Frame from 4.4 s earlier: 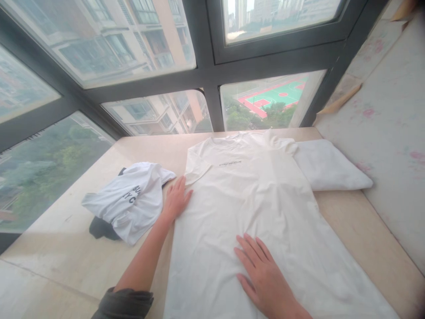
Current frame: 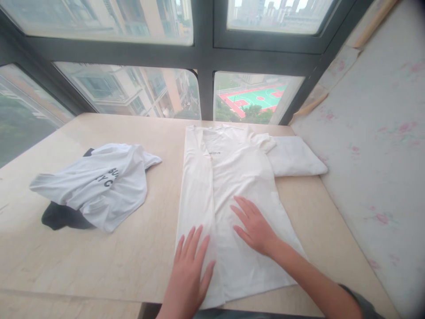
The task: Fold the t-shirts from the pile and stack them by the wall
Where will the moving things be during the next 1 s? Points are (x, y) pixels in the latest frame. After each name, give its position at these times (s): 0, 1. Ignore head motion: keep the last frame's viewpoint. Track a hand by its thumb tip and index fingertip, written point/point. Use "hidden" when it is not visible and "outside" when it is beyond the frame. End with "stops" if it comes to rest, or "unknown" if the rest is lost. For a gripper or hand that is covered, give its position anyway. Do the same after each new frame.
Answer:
left hand: (207, 260)/(210, 237) (210, 171)/(206, 162)
right hand: (236, 225)/(230, 206) (297, 284)/(287, 261)

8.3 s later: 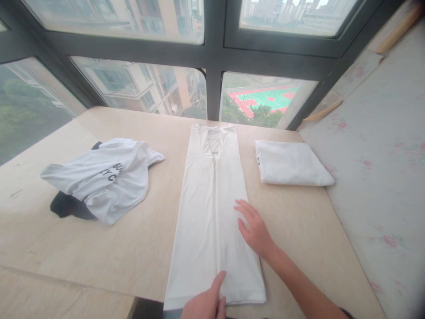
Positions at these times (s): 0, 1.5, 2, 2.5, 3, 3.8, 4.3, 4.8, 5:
cream-white t-shirt with small chest text: (214, 208) (214, 208) (226, 232) (237, 276) (227, 247) (225, 231) (226, 208) (227, 213) (227, 213)
left hand: (217, 299)/(223, 275) (183, 308)/(198, 293) unknown
right hand: (243, 220)/(234, 208) outside/(243, 291) outside outside (268, 230)/(260, 220) (243, 233)/(238, 215) (251, 234)/(247, 216) (275, 265)/(266, 251) (275, 265)/(265, 251)

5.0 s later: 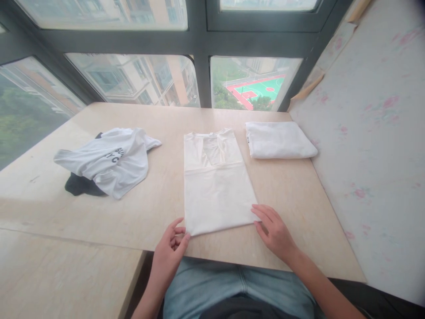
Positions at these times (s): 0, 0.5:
left hand: (188, 234)/(182, 220) (187, 239)/(191, 227)

